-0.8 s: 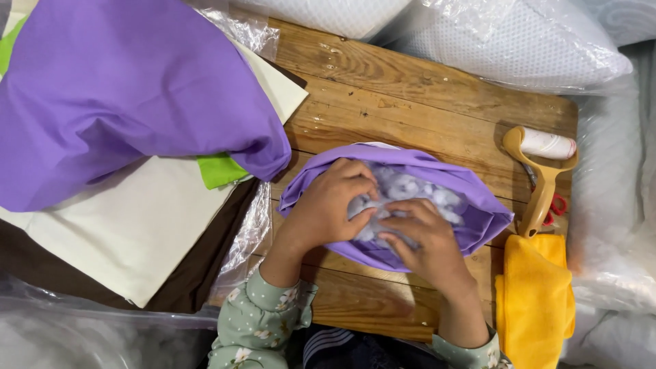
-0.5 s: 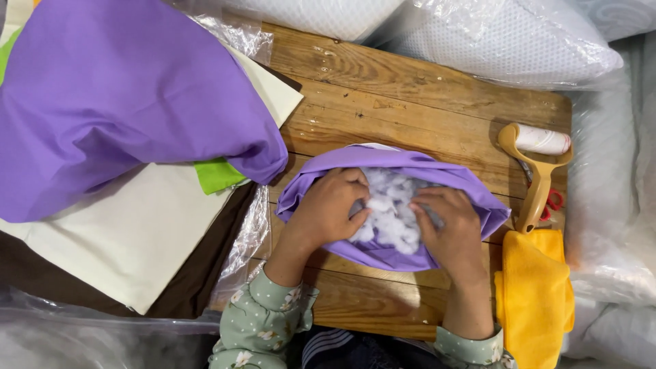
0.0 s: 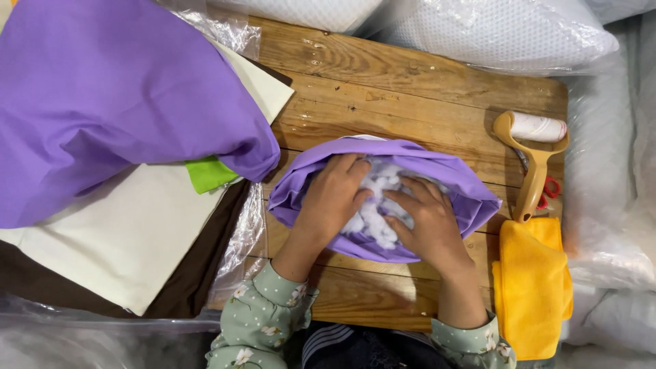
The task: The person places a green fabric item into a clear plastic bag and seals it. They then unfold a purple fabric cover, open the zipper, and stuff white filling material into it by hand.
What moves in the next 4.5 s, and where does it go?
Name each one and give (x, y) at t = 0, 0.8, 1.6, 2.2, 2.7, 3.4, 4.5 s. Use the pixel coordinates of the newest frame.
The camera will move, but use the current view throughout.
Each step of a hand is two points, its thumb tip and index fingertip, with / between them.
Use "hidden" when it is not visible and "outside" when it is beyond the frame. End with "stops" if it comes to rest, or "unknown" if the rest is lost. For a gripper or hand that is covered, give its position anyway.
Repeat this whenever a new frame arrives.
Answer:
purple zippered fabric cover: (384, 200) (386, 222) (377, 224) (377, 224) (377, 224) (377, 224) (381, 219)
handful of white fiber filling: hidden hidden hidden outside outside (401, 195) (305, 207)
left hand: (368, 196)/(366, 171) (330, 239)/(321, 208) outside outside unknown
right hand: (386, 218)/(387, 193) (390, 232)/(384, 223) outside outside outside (375, 222)/(392, 189) (317, 234)/(314, 212)

